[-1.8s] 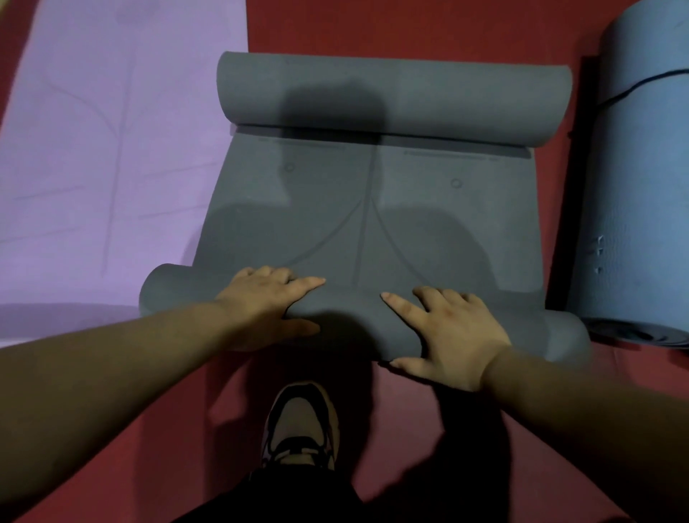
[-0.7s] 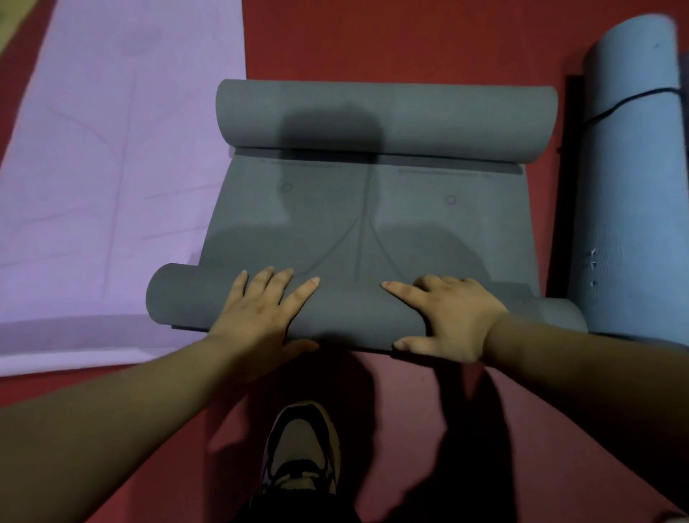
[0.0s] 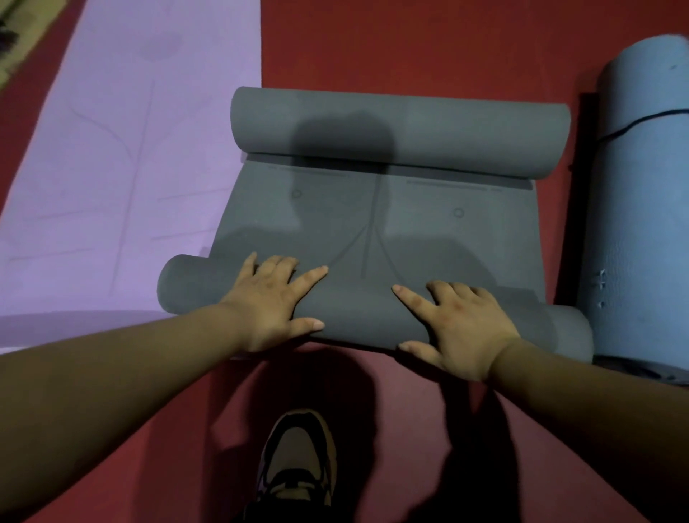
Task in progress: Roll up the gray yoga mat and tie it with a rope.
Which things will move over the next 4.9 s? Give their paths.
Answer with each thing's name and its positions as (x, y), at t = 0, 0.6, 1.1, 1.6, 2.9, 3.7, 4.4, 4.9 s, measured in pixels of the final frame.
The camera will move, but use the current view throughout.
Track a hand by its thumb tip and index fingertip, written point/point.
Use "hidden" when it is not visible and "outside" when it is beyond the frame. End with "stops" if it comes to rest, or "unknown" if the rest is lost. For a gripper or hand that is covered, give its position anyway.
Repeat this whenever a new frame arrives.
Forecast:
gray yoga mat: (379, 235) (376, 226) (377, 223) (378, 217) (378, 328) (378, 306) (379, 295) (388, 290)
left hand: (320, 320)/(322, 264) (322, 325)/(324, 254) (322, 323)/(325, 249) (326, 324)/(327, 242) (318, 413)/(327, 332) (322, 392)/(333, 317) (322, 380)/(329, 304) (327, 353)/(338, 283)
right hand: (402, 342)/(398, 281) (406, 333)/(403, 273) (405, 335)/(401, 269) (407, 322)/(402, 254) (410, 440)/(388, 344) (399, 416)/(385, 324) (403, 393)/(388, 307) (401, 383)/(387, 300)

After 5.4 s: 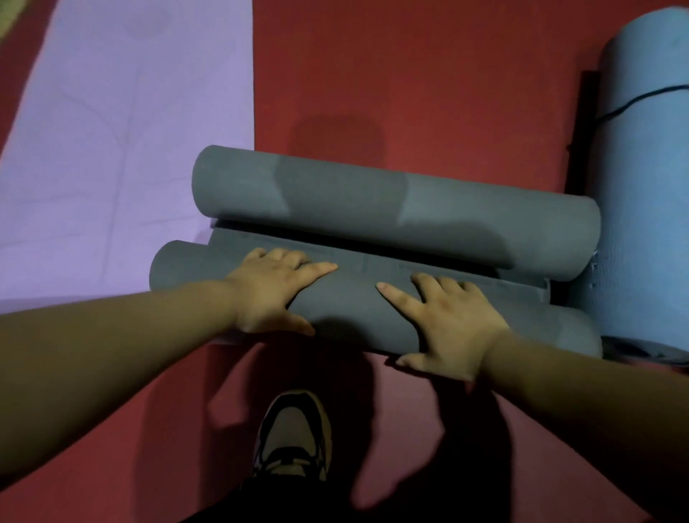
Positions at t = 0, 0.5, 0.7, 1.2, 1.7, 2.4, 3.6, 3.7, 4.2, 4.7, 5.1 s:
gray yoga mat: (382, 264) (383, 260) (383, 254) (385, 251) (346, 357) (355, 339) (357, 315) (356, 314) (357, 301) (358, 286) (358, 282)
left hand: (315, 328)/(331, 258) (322, 330)/(329, 248) (325, 314)/(335, 236) (323, 313)/(335, 234) (287, 438)/(315, 346) (316, 336)/(313, 292) (320, 309)/(309, 255) (320, 326)/(311, 275) (319, 295)/(318, 245) (325, 300)/(317, 232) (326, 335)/(316, 270)
right hand: (394, 359)/(382, 276) (399, 338)/(385, 257) (399, 340)/(390, 252) (403, 329)/(391, 245) (414, 455)/(370, 347) (397, 339)/(401, 295) (377, 306)/(397, 256) (379, 298)/(397, 249) (379, 290)/(399, 240) (386, 273)/(403, 225) (387, 258)/(405, 213)

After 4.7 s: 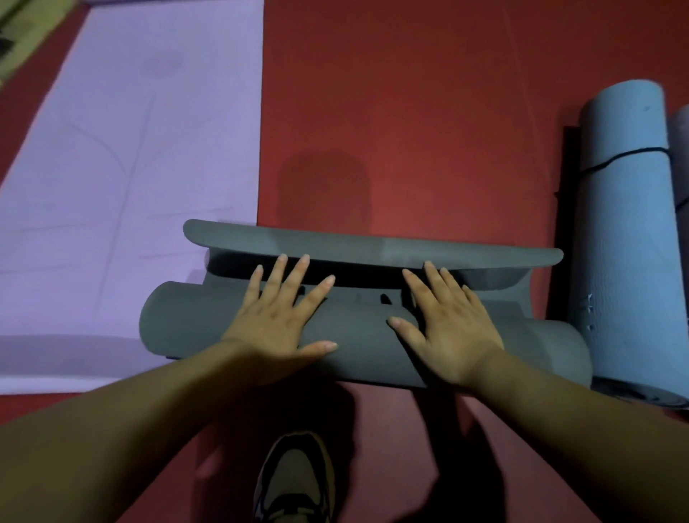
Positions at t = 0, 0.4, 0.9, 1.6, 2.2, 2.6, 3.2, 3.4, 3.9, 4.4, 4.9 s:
gray yoga mat: (366, 326) (365, 321) (368, 310) (373, 293) (375, 285) (376, 343) (377, 387) (375, 380) (376, 398) (341, 393) (320, 383)
left hand: (334, 340)/(327, 272) (333, 374)/(324, 307) (336, 350)/(330, 272) (334, 350)/(325, 267) (328, 339)/(326, 248) (328, 372)/(326, 293) (340, 379)/(326, 311) (343, 358)/(327, 291) (333, 387)/(309, 335) (209, 327)/(174, 323) (202, 288)/(175, 268)
right hand: (393, 313)/(409, 266) (394, 299)/(410, 255) (399, 295)/(412, 253) (395, 296)/(408, 244) (415, 335)/(406, 262) (419, 397)/(403, 304) (408, 372)/(421, 317) (405, 353)/(418, 310) (398, 383)/(408, 338) (273, 343)/(289, 349) (283, 308)/(289, 310)

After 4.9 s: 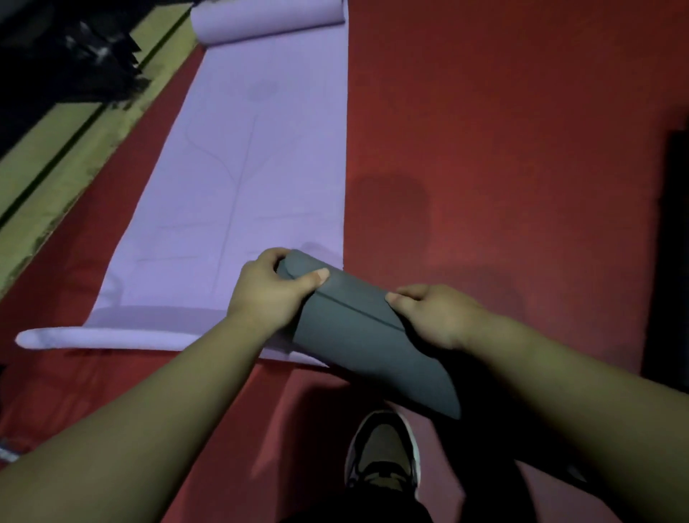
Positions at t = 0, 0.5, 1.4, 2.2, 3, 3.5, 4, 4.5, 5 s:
gray yoga mat: (420, 361) (517, 391) (529, 425) hidden hidden hidden outside outside outside
black rope loop: hidden hidden hidden hidden hidden hidden hidden outside (114, 497)
left hand: (324, 270)/(297, 255) (366, 265)/(337, 237) (368, 315)/(309, 313) unknown
right hand: (389, 292)/(388, 297) (599, 356)/(591, 363) (555, 389)/(553, 384) unknown

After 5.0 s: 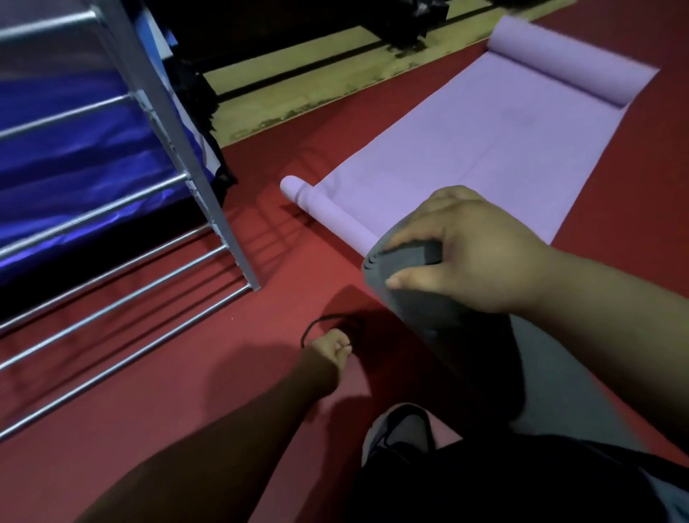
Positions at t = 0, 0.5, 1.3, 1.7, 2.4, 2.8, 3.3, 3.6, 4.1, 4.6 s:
gray yoga mat: (501, 356) (588, 357) outside outside outside outside outside outside outside outside
black rope loop: (332, 329) (522, 251) hidden hidden outside outside outside outside outside outside
left hand: (345, 352)/(346, 357) (503, 221)/(515, 231) unknown
right hand: (391, 283)/(377, 252) outside unknown

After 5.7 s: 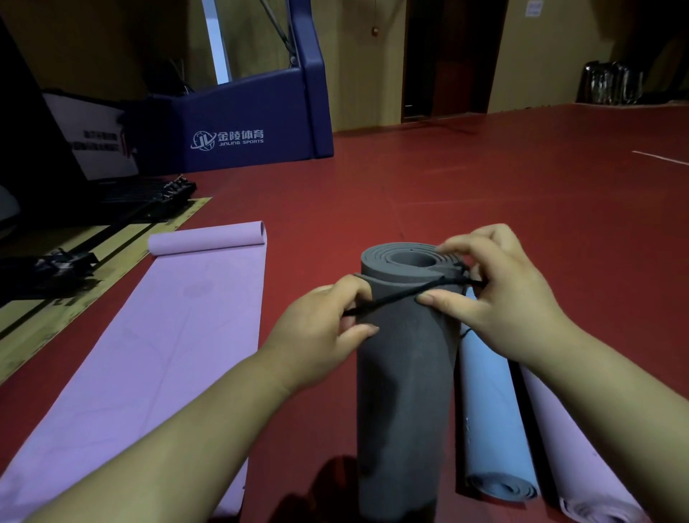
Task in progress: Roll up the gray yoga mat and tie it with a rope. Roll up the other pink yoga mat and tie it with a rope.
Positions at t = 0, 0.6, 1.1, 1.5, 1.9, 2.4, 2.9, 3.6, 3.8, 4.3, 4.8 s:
pink yoga mat with line markings: (172, 340) (172, 340) (172, 340) (172, 340) (172, 340) (172, 340) (96, 419) (148, 417) (148, 416) (153, 414) (154, 417)
black rope loop: (407, 292) (393, 366) (397, 414) (408, 360) (404, 315) stops
left hand: (375, 328)/(367, 301) (366, 411)/(347, 304) (369, 444)/(349, 333) (386, 405)/(371, 314) (313, 383)/(305, 337) (139, 481)/(144, 452) (130, 509)/(129, 514) outside outside outside outside/(170, 520)
right hand: (423, 298)/(435, 257) (403, 395)/(441, 292) (413, 440)/(448, 328) (425, 387)/(460, 309) (350, 428)/(348, 366) (212, 483)/(223, 450) (211, 507)/(199, 489) (276, 496)/(266, 484) (282, 477)/(273, 463) (271, 510)/(272, 479) (271, 509)/(277, 484)

